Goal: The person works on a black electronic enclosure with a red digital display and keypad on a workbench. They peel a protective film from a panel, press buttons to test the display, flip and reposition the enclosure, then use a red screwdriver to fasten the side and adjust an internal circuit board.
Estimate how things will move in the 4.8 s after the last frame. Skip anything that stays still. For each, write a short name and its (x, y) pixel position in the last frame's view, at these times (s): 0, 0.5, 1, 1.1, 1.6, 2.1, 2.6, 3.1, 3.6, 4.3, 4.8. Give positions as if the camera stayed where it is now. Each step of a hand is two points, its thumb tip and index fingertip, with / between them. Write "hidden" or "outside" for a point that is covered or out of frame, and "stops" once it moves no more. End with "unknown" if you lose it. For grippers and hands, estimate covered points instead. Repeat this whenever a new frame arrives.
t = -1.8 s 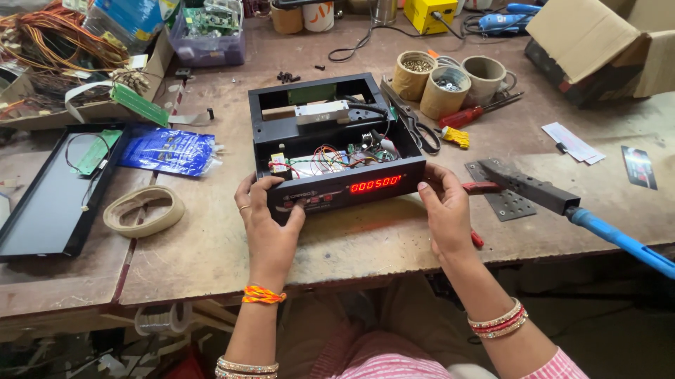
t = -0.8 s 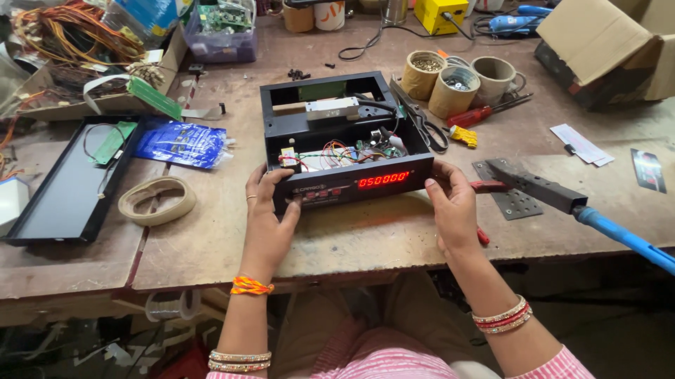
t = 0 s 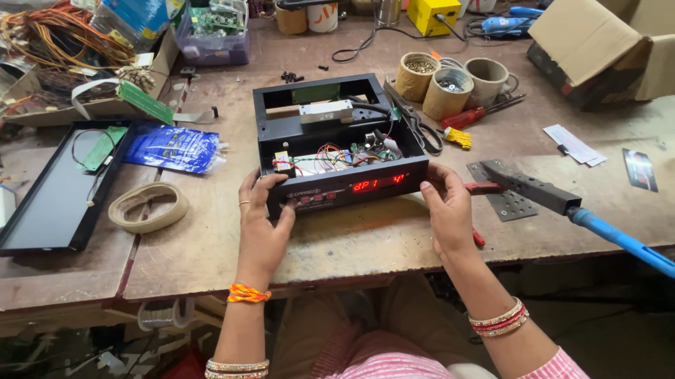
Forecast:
black metal cover panel: (67, 187) (67, 187) (67, 187) (67, 187) (67, 187) (67, 187) (67, 187) (67, 187) (67, 187) (67, 187) (50, 184)
left hand: (292, 204)/(282, 176) (294, 204)/(283, 175) (305, 203)/(281, 175) (305, 203)/(282, 175) (316, 200)/(281, 175) (317, 200)/(281, 174) (313, 201)/(280, 174) (289, 205)/(278, 176) (291, 204)/(280, 176) (236, 211)/(207, 189) (67, 229)/(55, 228)
right hand: (423, 182)/(423, 165) (423, 183)/(424, 164) (421, 183)/(423, 163) (422, 183)/(424, 164) (422, 182)/(423, 163) (422, 182)/(423, 163) (422, 183)/(423, 164) (422, 182)/(423, 164) (422, 182)/(423, 164) (427, 186)/(430, 186) (424, 184)/(411, 176)

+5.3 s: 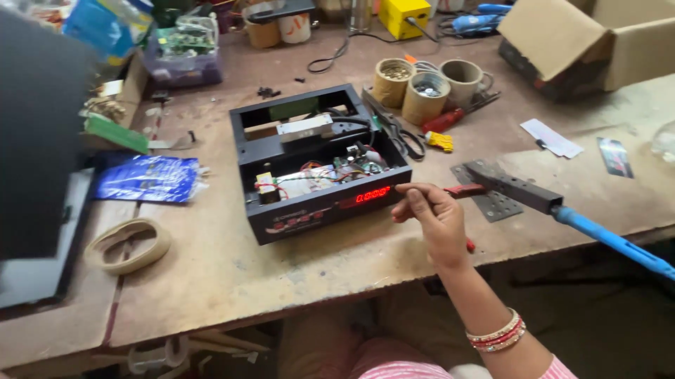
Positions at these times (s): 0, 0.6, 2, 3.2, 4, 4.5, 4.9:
black metal cover panel: (156, 208) (353, 181) (348, 187) (332, 183) stops
right hand: (414, 191)/(404, 188) (450, 172)/(433, 159) (415, 174)/(422, 142) (396, 151)/(390, 139) (403, 126)/(403, 117) (362, 154)/(373, 117) (377, 154)/(385, 152)

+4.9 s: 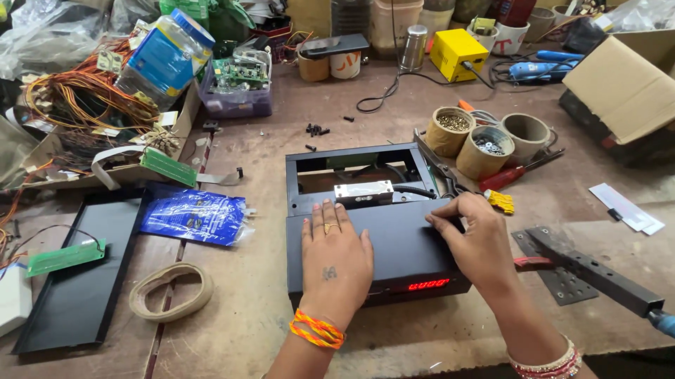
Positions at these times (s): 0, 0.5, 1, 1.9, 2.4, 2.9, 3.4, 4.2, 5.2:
left hand: (365, 234)/(335, 206) (360, 236)/(340, 207) (339, 226)/(339, 209) (408, 261)/(407, 245) (418, 251)/(417, 237) (408, 232)/(401, 237) (413, 224)/(404, 231) (410, 227)/(405, 235) (411, 223)/(406, 227)
right hand: (432, 218)/(442, 217) (437, 218)/(449, 216) (423, 234)/(423, 228) (419, 265)/(423, 259) (462, 261)/(420, 248) (475, 178)/(481, 160) (478, 154)/(477, 142) (481, 150)/(486, 147) (497, 142)/(501, 137)

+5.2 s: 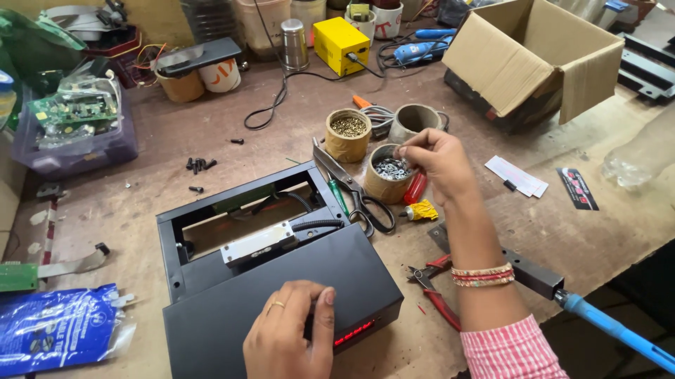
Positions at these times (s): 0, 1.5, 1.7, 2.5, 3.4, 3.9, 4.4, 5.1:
small metal washer: (398, 153) hidden hidden hidden hidden (391, 266) (422, 343) (427, 364)
small metal screw: hidden hidden hidden hidden hidden outside (409, 365) (414, 373)
left hand: (326, 291)/(322, 296) outside outside outside unknown
right hand: (402, 153)/(405, 148) (407, 283)/(399, 260) (407, 284)/(403, 264) (418, 273)/(406, 249) (391, 288)/(381, 263) (395, 270)/(395, 263) (435, 348)/(422, 328) (440, 370)/(425, 349)

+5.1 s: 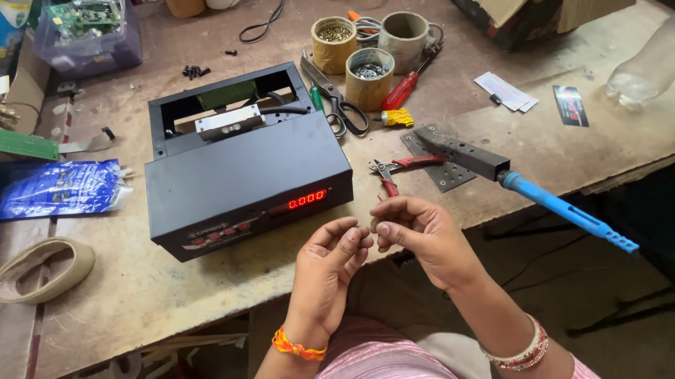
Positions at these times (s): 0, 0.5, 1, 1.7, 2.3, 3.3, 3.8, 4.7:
small metal washer: (374, 224) (366, 231) (364, 221) (362, 212) (356, 160) (336, 193) (347, 187) (358, 149)
small metal screw: (363, 232) (364, 230) (363, 221) (361, 212) (354, 160) (334, 193) (346, 187) (356, 148)
left hand: (351, 232)/(357, 221) (353, 228)/(363, 224) (357, 231)/(366, 223) (359, 221)/(365, 203) (332, 187)/(335, 187) (281, 267)/(291, 296) (341, 195)/(338, 195) (350, 159)/(336, 135)
right hand: (384, 228)/(376, 214) (375, 240)/(373, 230) (373, 229)/(370, 220) (369, 220)/(370, 211) (367, 157)/(367, 154) (343, 194)/(343, 191) (355, 196)/(358, 188) (362, 155)/(362, 147)

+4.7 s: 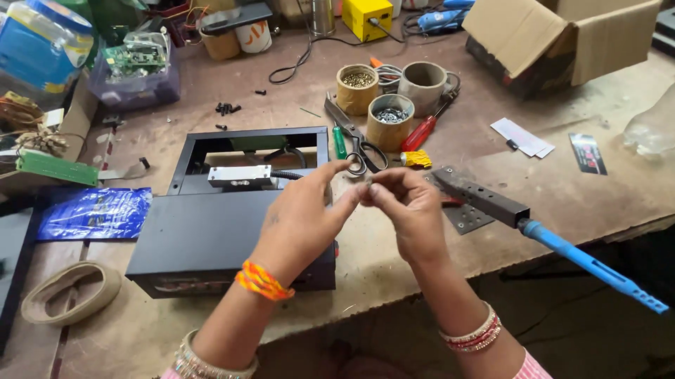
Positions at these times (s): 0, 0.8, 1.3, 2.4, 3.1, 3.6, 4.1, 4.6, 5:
black electronic enclosure with red display: (242, 211) (250, 191) (254, 175) (263, 195) (267, 193) (261, 193) (248, 200) (232, 209) (220, 216)
black metal cover panel: (232, 232) (240, 215) (245, 199) (256, 218) (260, 214) (253, 213) (241, 221) (224, 227) (212, 237)
small metal washer: (368, 182) (334, 206) (328, 209) (334, 206) (327, 211) (326, 210) hidden hidden hidden
small metal screw: (367, 181) (333, 206) (327, 209) (332, 206) (325, 211) (325, 210) hidden hidden hidden
left hand: (360, 194)/(347, 169) (337, 220)/(309, 181) (339, 262)/(314, 187) (329, 243)/(305, 194) (332, 240)/(312, 192) (329, 241)/(311, 193) (327, 245)/(310, 198) (326, 248)/(309, 201) (322, 250)/(308, 205)
right hand: (372, 189)/(372, 181) (339, 208)/(337, 203) (335, 212)/(335, 207) (342, 207)/(343, 203) (333, 215)/(331, 211) (334, 212)/(330, 211) (330, 208)/(334, 219) (329, 211)/(334, 218) (328, 220)/(333, 216)

